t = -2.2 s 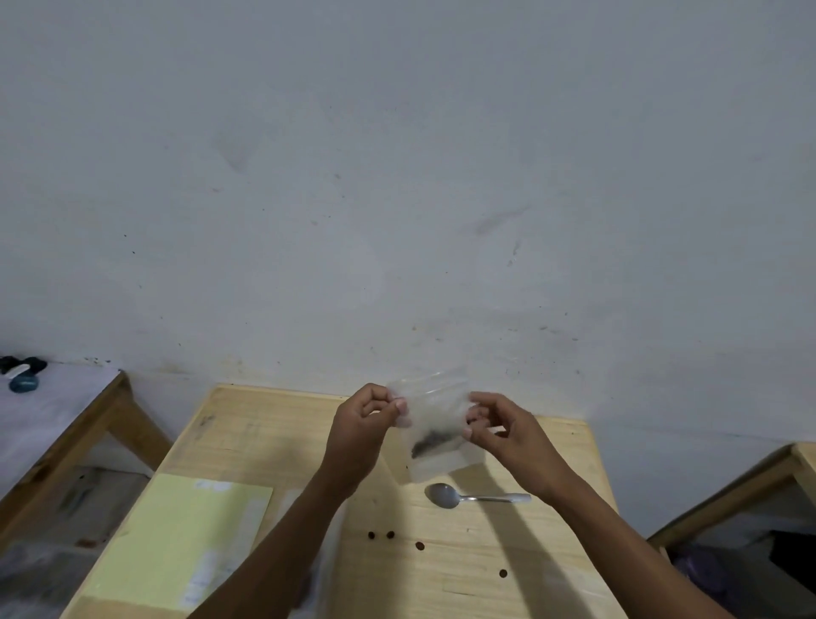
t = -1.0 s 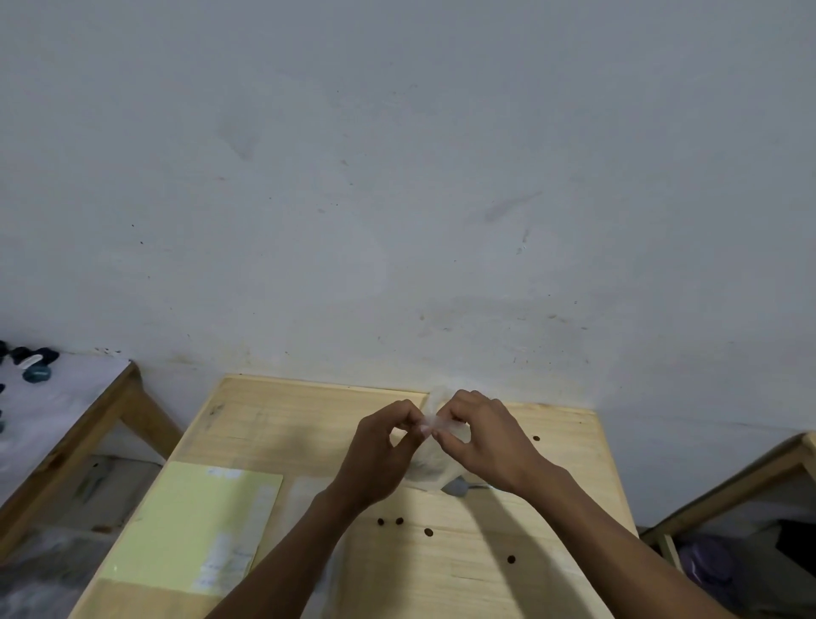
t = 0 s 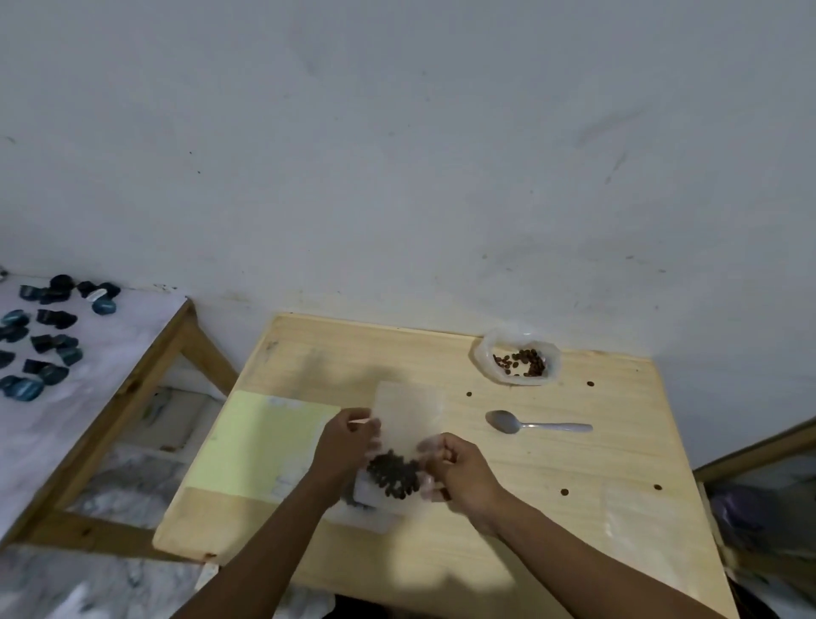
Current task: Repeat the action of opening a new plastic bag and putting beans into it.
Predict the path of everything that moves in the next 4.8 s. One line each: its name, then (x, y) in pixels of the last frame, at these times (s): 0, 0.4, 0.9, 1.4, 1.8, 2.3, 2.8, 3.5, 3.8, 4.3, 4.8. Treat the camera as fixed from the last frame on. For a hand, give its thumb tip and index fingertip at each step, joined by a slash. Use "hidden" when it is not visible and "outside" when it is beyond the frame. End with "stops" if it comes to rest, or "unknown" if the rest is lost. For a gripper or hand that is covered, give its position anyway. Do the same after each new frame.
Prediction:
clear zip bag of coffee beans: (402, 447) (371, 458) stops
clear zip bag: (648, 536) (648, 536) (648, 536) (648, 536) (671, 551) (630, 388) (588, 375) (571, 401) (570, 397) (554, 382) (472, 383)
left hand: (375, 418)/(373, 413) (362, 458)/(354, 431) (365, 440)/(349, 403) (594, 510)/(590, 503) (626, 525)/(617, 504) (594, 366)/(594, 371) (570, 362)/(568, 366) (559, 400)/(530, 372) (550, 401)/(549, 372) (546, 413)/(524, 365) (464, 405)/(444, 375)
right hand: (430, 465)/(418, 457) (390, 479)/(384, 476) (419, 461)/(437, 442) (653, 535)/(679, 514) (667, 526)/(664, 519) (603, 419)/(601, 384) (580, 367)/(564, 368) (592, 372)/(574, 377) (586, 371)/(568, 372) (573, 366)/(560, 360) (550, 428)/(535, 418)

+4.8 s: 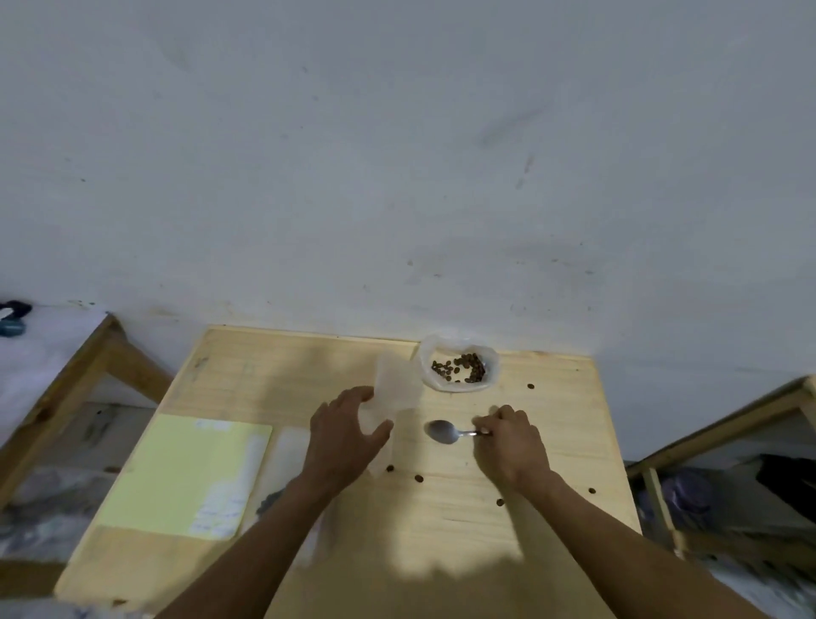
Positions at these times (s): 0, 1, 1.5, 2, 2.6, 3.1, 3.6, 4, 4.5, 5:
clear zip bag: (390, 402) (453, 407) (453, 439) (458, 454) (457, 441) (425, 421) (432, 420) (439, 417) (444, 435) (451, 424)
metal spoon: (467, 433) (500, 374) (482, 400) (464, 408) (499, 394) (504, 392) (493, 383) (485, 401) (501, 401) (497, 396)
left hand: (391, 422)/(372, 390) (435, 423)/(441, 392) (427, 453)/(440, 419) (435, 468)/(447, 432) (442, 460)/(446, 424) (421, 435)/(412, 399) (425, 434)/(419, 401) (426, 441)/(428, 416) (420, 444)/(430, 416) (444, 442)/(440, 415)
right hand: (486, 437)/(474, 426) (518, 374)/(513, 368) (528, 402)/(519, 391) (493, 425)/(488, 412) (532, 406)/(519, 409) (558, 394)/(547, 379) (523, 374)/(508, 358) (523, 400)/(515, 394) (524, 416)/(525, 406) (536, 407)/(529, 396)

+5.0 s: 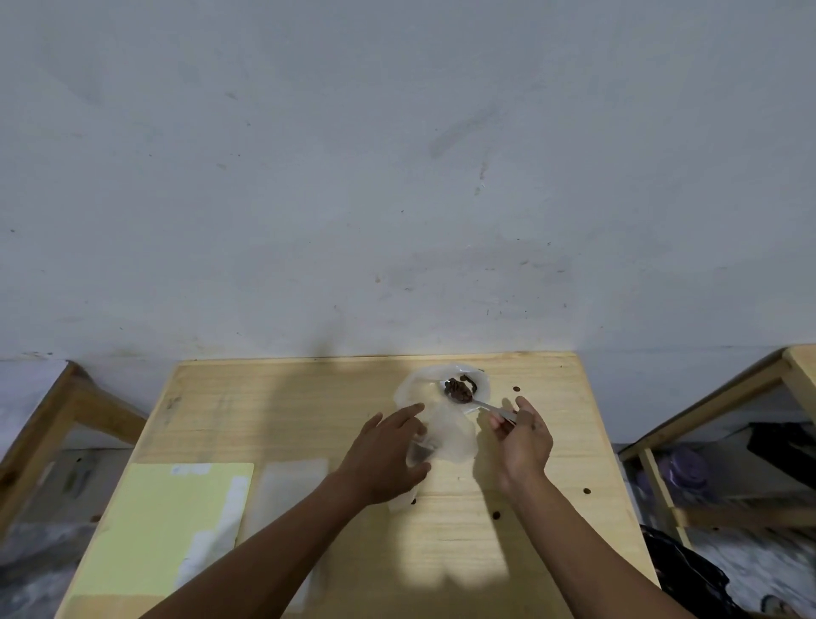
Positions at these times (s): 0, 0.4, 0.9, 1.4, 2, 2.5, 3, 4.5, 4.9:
clear zip bag: (436, 442) (425, 440) (422, 438) (433, 445) (430, 448) (422, 444) (420, 453) (431, 473) (434, 483)
metal spoon: (482, 405) (502, 409) (497, 417) (484, 407) (485, 397) (491, 419) (490, 439) (477, 423) (496, 408)
open plastic bag with rolled rim: (442, 388) (442, 388) (442, 388) (442, 388) (445, 391) (448, 403) stops
left hand: (431, 461)/(425, 432) (424, 462)/(414, 419) (420, 462)/(412, 427) (421, 463)/(417, 438) (433, 470)/(422, 426) (421, 467)/(408, 415) (419, 475)/(410, 434) (414, 492)/(414, 462) (418, 498)/(419, 468)
right hand: (522, 412)/(514, 400) (557, 399)/(539, 383) (555, 402)/(535, 387) (501, 425)/(507, 421) (519, 410)/(512, 396) (540, 420)/(525, 408) (540, 434)/(521, 423) (511, 451)/(513, 434) (518, 424)/(527, 410)

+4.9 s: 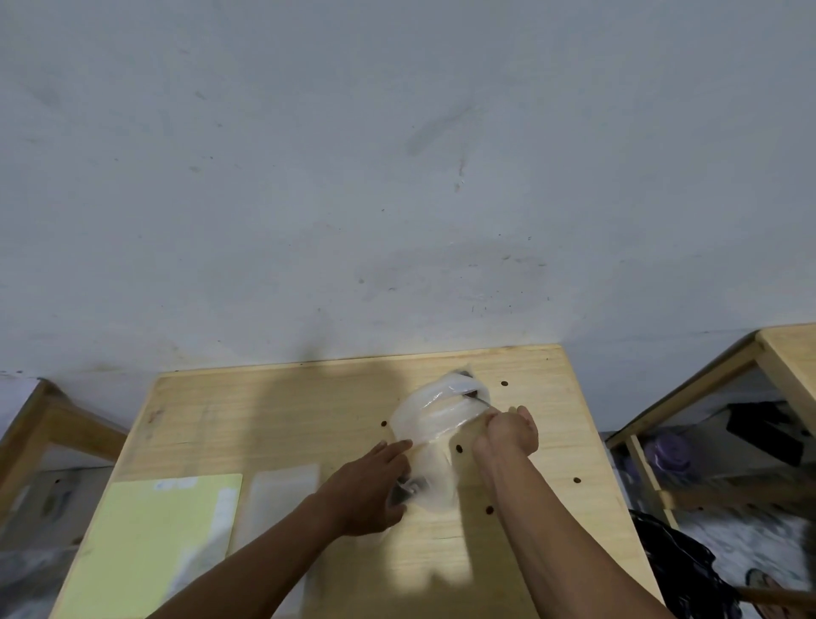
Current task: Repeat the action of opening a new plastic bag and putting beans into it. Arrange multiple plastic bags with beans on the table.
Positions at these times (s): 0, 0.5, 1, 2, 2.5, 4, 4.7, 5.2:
clear zip bag: (427, 482) (435, 465) (417, 446) (375, 461) (397, 449) (407, 417) (378, 424) (346, 431)
metal spoon: (485, 403) (472, 412) (491, 413) (473, 468) stops
open plastic bag with rolled rim: (440, 405) (435, 388) stops
left hand: (411, 498)/(411, 468) (432, 491)/(421, 458) (415, 469)/(403, 439) (384, 488)/(364, 457) (404, 478)/(383, 444) (376, 375)/(378, 376) (361, 384)/(356, 395) (315, 381)/(318, 396)
right hand: (507, 419)/(516, 404) (506, 418)/(498, 407) (548, 398)/(528, 386) (517, 448)/(513, 450) (508, 436)/(523, 428) (432, 375)/(438, 378) (388, 393)/(401, 399) (382, 386)/(391, 397)

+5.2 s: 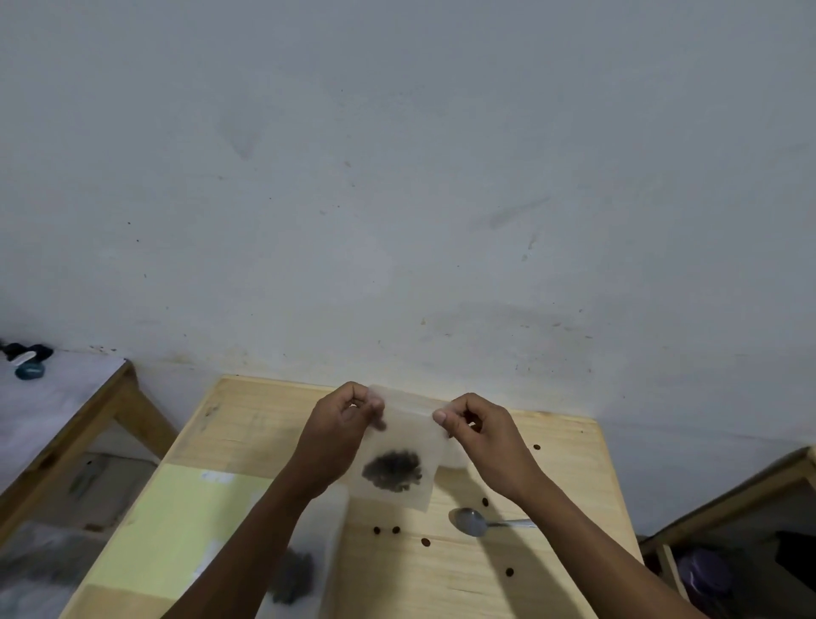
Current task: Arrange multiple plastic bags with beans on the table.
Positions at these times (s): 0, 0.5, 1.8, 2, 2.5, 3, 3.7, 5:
clear zip bag: (398, 449) (367, 462) (69, 519) (92, 511) (203, 453) (219, 445) (222, 425) (266, 422)
small white sticker label: hidden hidden hidden hidden (233, 411) (246, 398) (244, 391) (277, 398)
left hand: (379, 399)/(378, 413) (341, 399)/(346, 407) (36, 487)/(48, 488) (65, 479)/(76, 483) (186, 422)/(203, 411) (222, 390)/(235, 397) (217, 380)/(212, 406) (253, 467)/(258, 458)
right hand: (435, 414)/(442, 427) (401, 421)/(399, 430) (234, 547)/(229, 543) (229, 534)/(227, 541) (227, 404)/(216, 398) (233, 394)/(246, 368) (233, 422)/(241, 414) (333, 463)/(346, 440)

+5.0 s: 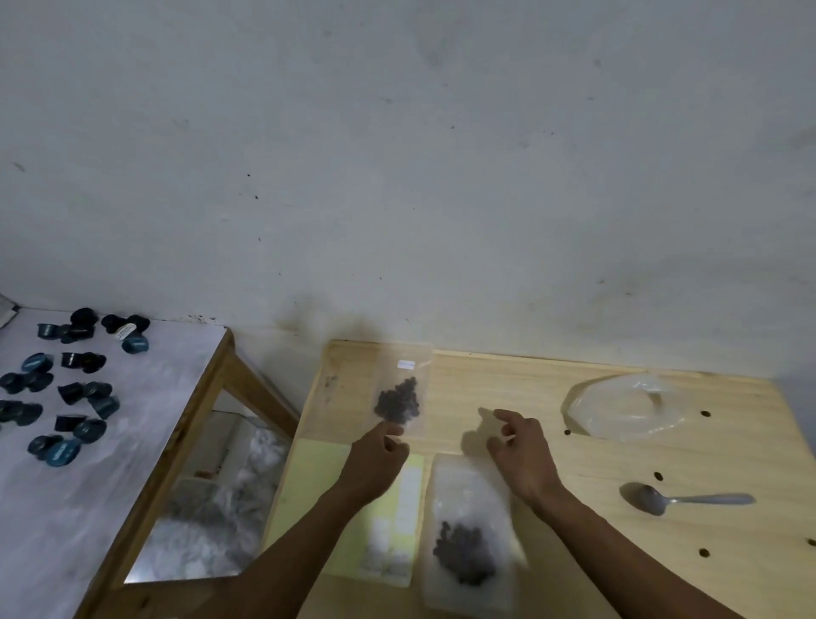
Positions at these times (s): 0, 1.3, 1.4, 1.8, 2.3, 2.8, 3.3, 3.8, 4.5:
clear zip bag of coffee beans: (468, 534) (300, 505) (301, 506) (331, 487) (398, 446) (420, 430) (404, 421) (402, 392) (396, 389)
small white sticker label: hidden hidden hidden (409, 469) (410, 399) (412, 388) (397, 384) (409, 370) (398, 363)
left hand: (404, 444)/(402, 433) (274, 464)/(281, 456) (276, 463)/(283, 456) (307, 445)/(317, 439) (373, 406)/(391, 396) (401, 382)/(401, 391) (382, 379)/(385, 379) (392, 417)/(374, 395) (383, 449)/(376, 429)
right hand: (492, 440)/(496, 412) (395, 546)/(388, 536) (397, 545)/(393, 547) (423, 457)/(413, 464) (421, 390)/(421, 377) (415, 379)/(437, 381) (431, 441)/(427, 417) (428, 433)/(433, 402) (482, 452)/(481, 418)

